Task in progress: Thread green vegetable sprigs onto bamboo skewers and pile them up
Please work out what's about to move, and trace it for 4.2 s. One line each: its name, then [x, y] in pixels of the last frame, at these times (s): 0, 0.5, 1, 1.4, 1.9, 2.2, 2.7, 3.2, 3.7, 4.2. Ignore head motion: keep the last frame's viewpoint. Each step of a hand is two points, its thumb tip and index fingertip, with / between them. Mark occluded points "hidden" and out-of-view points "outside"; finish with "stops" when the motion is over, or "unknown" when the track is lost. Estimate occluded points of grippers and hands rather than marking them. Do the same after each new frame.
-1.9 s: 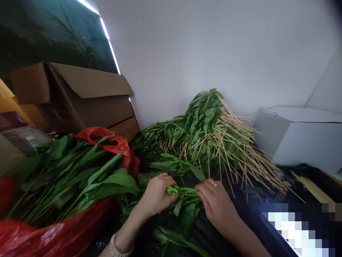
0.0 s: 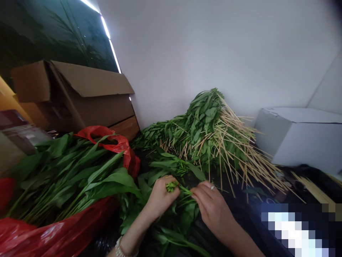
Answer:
bunch of trimmed green sprigs: [161, 194] [158, 192] [169, 200] [169, 203] [170, 203] [169, 201] [170, 202] [162, 196] [140, 174] [164, 160]
leafy water spinach stalks: [185, 198] [184, 200] [190, 202] [191, 200] [192, 202] [188, 202] [188, 202] [186, 200] [185, 204] [182, 203]
left hand: [175, 187]/[178, 190] [180, 184]/[180, 178] [186, 198]/[190, 194] [185, 201]/[186, 203] [188, 212]/[185, 206] [182, 203]/[183, 205] [182, 205]/[183, 205] [175, 176]/[174, 183] [126, 135]/[129, 139] [192, 174]/[190, 153]
right hand: [196, 195]/[191, 197] [197, 195]/[190, 194] [197, 195]/[193, 198] [199, 204]/[194, 206] [199, 206]/[194, 209] [196, 201]/[191, 209] [194, 202]/[192, 212] [203, 194]/[193, 190] [203, 201]/[196, 202] [202, 200]/[196, 201]

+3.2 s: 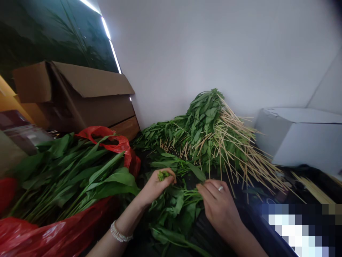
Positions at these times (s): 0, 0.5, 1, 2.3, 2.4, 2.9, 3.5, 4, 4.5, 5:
bunch of trimmed green sprigs: [163, 196] [141, 174] [164, 161] [162, 160] stops
leafy water spinach stalks: [187, 200] [185, 204] [183, 203] [190, 191] [190, 191] [193, 193] [190, 192] [191, 193] [192, 194] [187, 195]
bunch of trimmed green sprigs: hidden hidden hidden hidden hidden hidden [162, 179] [170, 189] [173, 193] [165, 182]
left hand: [176, 176]/[175, 183] [127, 136]/[130, 140] [192, 174]/[190, 153] [180, 168]/[185, 171] [182, 170]/[185, 172] [190, 184]/[193, 184] [172, 165]/[175, 168] [190, 186]/[189, 182] [188, 188]/[188, 189] [176, 165]/[179, 169]
right hand: [204, 194]/[194, 190] [204, 201]/[196, 202] [202, 200]/[196, 201] [209, 184]/[208, 187] [208, 185]/[208, 188] [205, 188]/[203, 189] [204, 190]/[202, 193] [203, 189]/[201, 193] [202, 190]/[199, 194] [204, 191]/[197, 190]

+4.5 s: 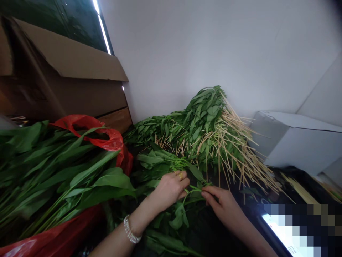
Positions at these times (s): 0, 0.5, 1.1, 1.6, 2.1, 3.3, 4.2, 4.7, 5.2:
bunch of trimmed green sprigs: [170, 194] [163, 184] [171, 197] [171, 194] [162, 186] [168, 193] [159, 192] [167, 196] [165, 195]
left hand: [186, 189]/[186, 190] [176, 165]/[178, 169] [187, 192]/[193, 188] [184, 186]/[184, 191] [169, 165]/[165, 172] [182, 173]/[183, 182] [176, 170]/[176, 178] [189, 194]/[192, 193] [179, 184]/[179, 187]
right hand: [203, 192]/[199, 196] [204, 193]/[196, 192] [204, 193]/[196, 190] [199, 193]/[194, 195] [205, 192]/[199, 193] [208, 193]/[200, 192] [206, 189]/[202, 189] [207, 188]/[202, 186] [201, 193]/[200, 195]

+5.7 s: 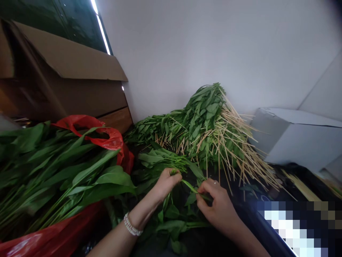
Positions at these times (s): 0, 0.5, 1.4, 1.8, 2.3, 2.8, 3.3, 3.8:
bunch of trimmed green sprigs: [167, 193] [164, 187] [168, 194] [161, 189] [168, 196] [171, 199] [172, 197] [172, 197]
left hand: [179, 177]/[176, 180] [177, 167]/[179, 174] [180, 185]/[181, 188] [169, 166]/[166, 173] [189, 184]/[193, 186] [185, 193]/[184, 195] [185, 184]/[182, 188] [190, 180]/[191, 183]
right hand: [202, 196]/[203, 200] [202, 194]/[201, 198] [200, 192]/[196, 197] [203, 192]/[204, 203] [200, 192]/[196, 197] [198, 192]/[196, 198] [197, 195]/[192, 197] [195, 194]/[194, 195]

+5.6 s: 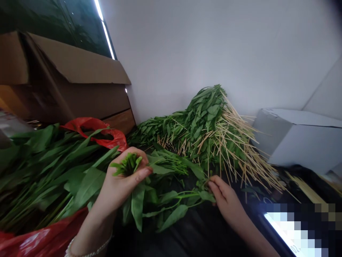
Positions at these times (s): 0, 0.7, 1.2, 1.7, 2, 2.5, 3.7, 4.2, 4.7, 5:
leafy water spinach stalks: [188, 198] [194, 194] [193, 194] [192, 194] [191, 191] [191, 190] [191, 195] [185, 197] stops
bunch of trimmed green sprigs: [131, 180] [152, 197] [150, 196] [151, 197] [151, 196] [145, 188] [157, 200] [147, 196] [144, 195] [149, 198]
left hand: [150, 165]/[146, 160] [176, 193]/[180, 194] [172, 188]/[175, 188] [171, 190]/[174, 188] [166, 188]/[172, 185] [152, 166]/[154, 170] [177, 193]/[179, 196] [167, 181]/[167, 184] [163, 179]/[163, 181] [171, 187]/[172, 187]
right hand: [208, 182]/[207, 188] [215, 178]/[212, 182] [216, 179]/[213, 182] [211, 181]/[207, 183] [204, 185]/[206, 191] [208, 185]/[208, 187] [202, 190]/[200, 193] [199, 199]/[204, 206] [200, 196]/[199, 198] [199, 196]/[198, 198]

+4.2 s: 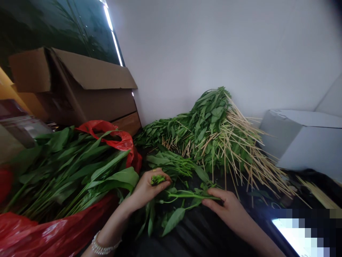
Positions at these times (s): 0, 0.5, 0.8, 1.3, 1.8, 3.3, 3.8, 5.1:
leafy water spinach stalks: [189, 198] [189, 196] [189, 196] [192, 197] [189, 194] [187, 199] [193, 200] [196, 198]
bunch of trimmed green sprigs: [152, 194] [149, 193] [154, 196] [161, 204] [149, 187] [153, 189] [167, 203] [171, 207]
left hand: [171, 181]/[171, 183] [167, 178]/[168, 181] [175, 186]/[176, 187] [179, 200]/[181, 196] [158, 167]/[160, 172] [164, 169]/[166, 173] [189, 202]/[194, 198] [189, 199]/[194, 197]
right hand: [203, 200]/[208, 207] [204, 197]/[202, 199] [203, 197]/[202, 199] [203, 198]/[202, 206] [204, 197]/[199, 198] [202, 198]/[194, 197] [202, 199]/[193, 196] [201, 199]/[199, 203]

